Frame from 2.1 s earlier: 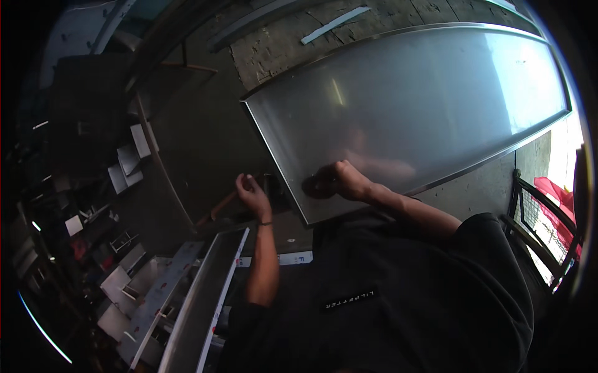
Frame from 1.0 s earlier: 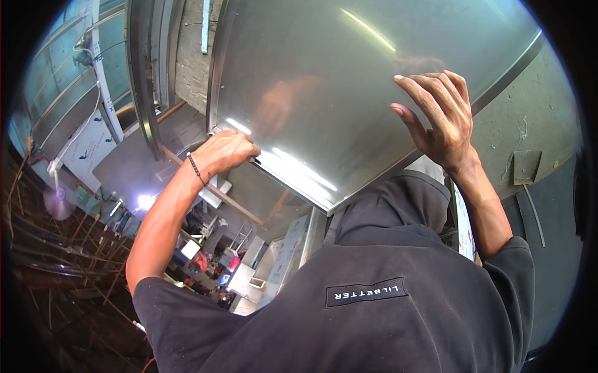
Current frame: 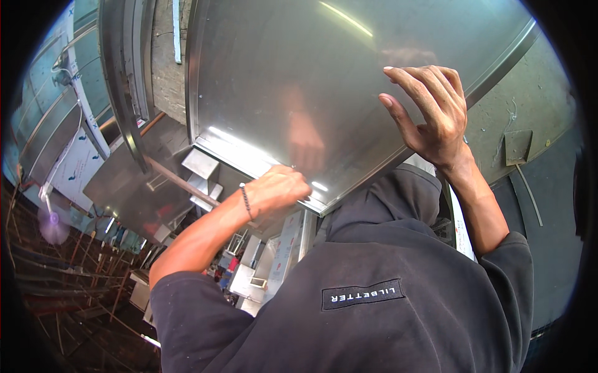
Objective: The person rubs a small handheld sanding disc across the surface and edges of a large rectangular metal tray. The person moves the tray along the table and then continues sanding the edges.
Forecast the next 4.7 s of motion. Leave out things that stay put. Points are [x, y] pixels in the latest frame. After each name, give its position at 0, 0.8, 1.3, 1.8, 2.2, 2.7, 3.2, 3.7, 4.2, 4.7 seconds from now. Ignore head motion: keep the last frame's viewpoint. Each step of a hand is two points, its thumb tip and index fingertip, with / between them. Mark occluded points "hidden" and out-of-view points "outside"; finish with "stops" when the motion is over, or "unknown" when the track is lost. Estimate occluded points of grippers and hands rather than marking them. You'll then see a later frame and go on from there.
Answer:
small round sanding disc: [305, 196] hidden hidden [296, 171] [307, 196] [304, 195] [320, 204] [228, 153] [232, 206] [236, 210]
left hand: [301, 194]/[299, 194] [308, 197]/[304, 195] [307, 199]/[303, 199] [295, 195]/[293, 193] [299, 194]/[296, 191] [297, 193]/[297, 192] [310, 199]/[306, 199] [219, 163]/[223, 156] [227, 210]/[225, 204] [232, 213]/[229, 208]
right hand: [386, 95]/[390, 72] [386, 96]/[391, 68] [384, 99]/[390, 70] [386, 99]/[390, 70] [384, 98]/[391, 68] [387, 96]/[391, 67] [390, 98]/[392, 71] [307, 185]/[315, 180] [318, 194]/[324, 183] [318, 183]/[324, 173]

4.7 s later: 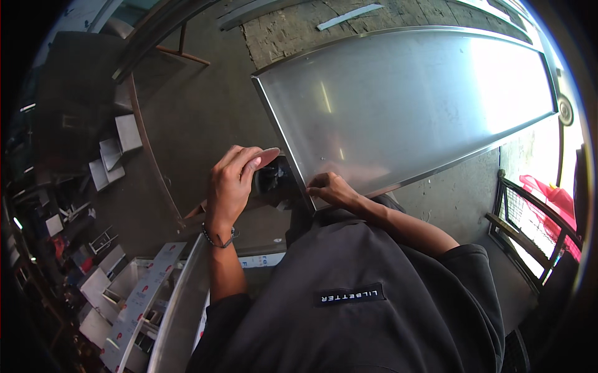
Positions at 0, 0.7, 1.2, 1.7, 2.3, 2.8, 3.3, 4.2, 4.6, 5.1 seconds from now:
small round sanding disc: [265, 158] [267, 156] [262, 158] [258, 157] [258, 159] [260, 160] [257, 163] [253, 170] stops
right hand: [309, 191]/[310, 188] [310, 183]/[306, 184] [307, 178]/[305, 181] [298, 172]/[304, 179] [295, 165]/[302, 174] [365, 184]/[371, 183] [355, 62]/[341, 66] [371, 47]/[337, 49] [374, 46]/[339, 48] [383, 47]/[347, 48]

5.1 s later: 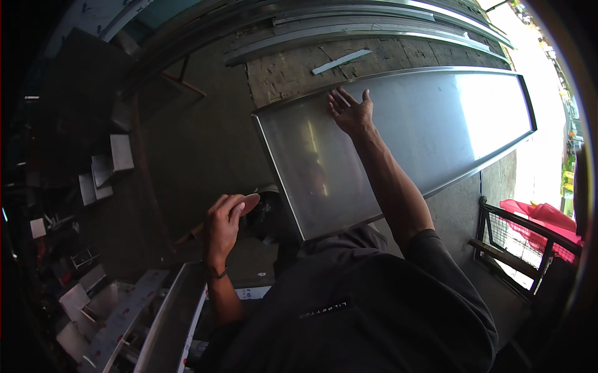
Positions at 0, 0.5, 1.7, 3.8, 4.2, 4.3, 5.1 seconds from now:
small round sanding disc: [248, 203] [264, 199] [270, 193] [267, 166] [270, 166] [268, 168] [280, 196]
large rectangular metal tray: [405, 140] [400, 142] [402, 142] hidden hidden [370, 155] [366, 160]
left hand: [242, 203]/[242, 197] [257, 199]/[258, 194] [263, 194]/[265, 187] [270, 171]/[265, 164] [273, 173]/[268, 165] [270, 173]/[266, 164] [283, 201]/[281, 195]
right hand: [367, 90]/[336, 90] [373, 215]/[371, 213] [387, 201]/[386, 204] unknown

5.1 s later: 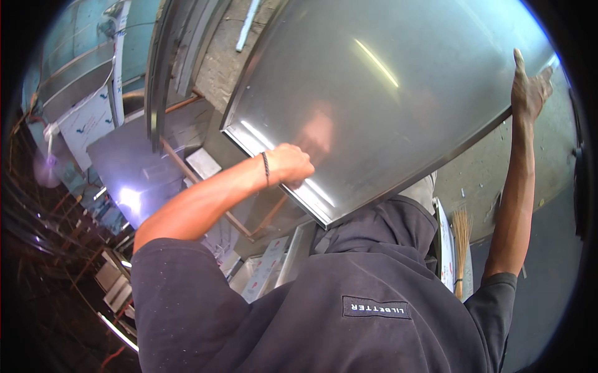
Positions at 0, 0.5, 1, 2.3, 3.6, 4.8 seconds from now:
small round sanding disc: [295, 182] [304, 179] [285, 161] [251, 138] [307, 200] [299, 188]
large rectangular metal tray: [406, 79] [414, 62] [409, 51] [411, 48] [416, 48] [406, 50]
left hand: [299, 187]/[297, 180] [300, 181]/[301, 181] [289, 166]/[288, 165] [256, 145]/[250, 135] [310, 203]/[305, 195] [305, 195]/[298, 188]

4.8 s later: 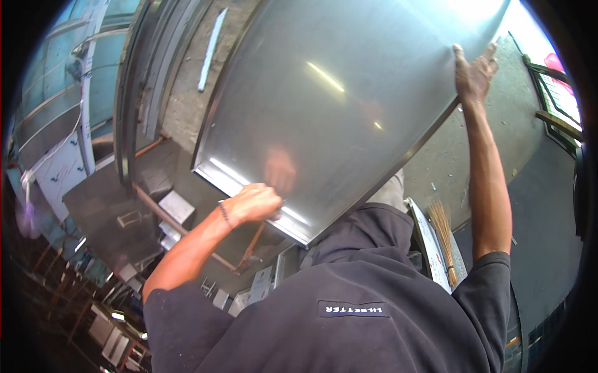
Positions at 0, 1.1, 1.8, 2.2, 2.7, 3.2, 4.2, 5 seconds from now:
small round sanding disc: [274, 214] [300, 231] [307, 237] [305, 234] [300, 229] hidden hidden [267, 200]
large rectangular metal tray: [353, 65] [345, 85] [345, 84] [345, 84] [359, 40] outside stops
left hand: [280, 219]/[273, 214] [302, 231]/[293, 225] [307, 235]/[300, 230] [303, 233]/[298, 229] [298, 229]/[299, 227] [297, 220]/[293, 213] [289, 209]/[291, 202] [272, 204]/[272, 194]
right hand: [456, 47]/[496, 50] [452, 40]/[492, 45] [452, 41]/[492, 45] [452, 42]/[491, 44] [453, 48]/[496, 47] [444, 53]/[487, 48] stops

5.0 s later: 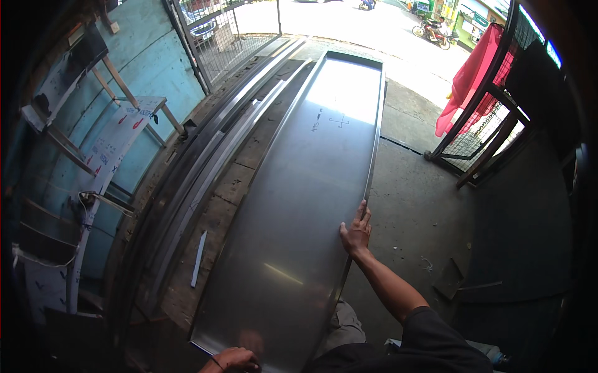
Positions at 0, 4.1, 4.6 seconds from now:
left hand: [258, 368]/[257, 363] [259, 353]/[260, 350] [262, 359]/[263, 354]

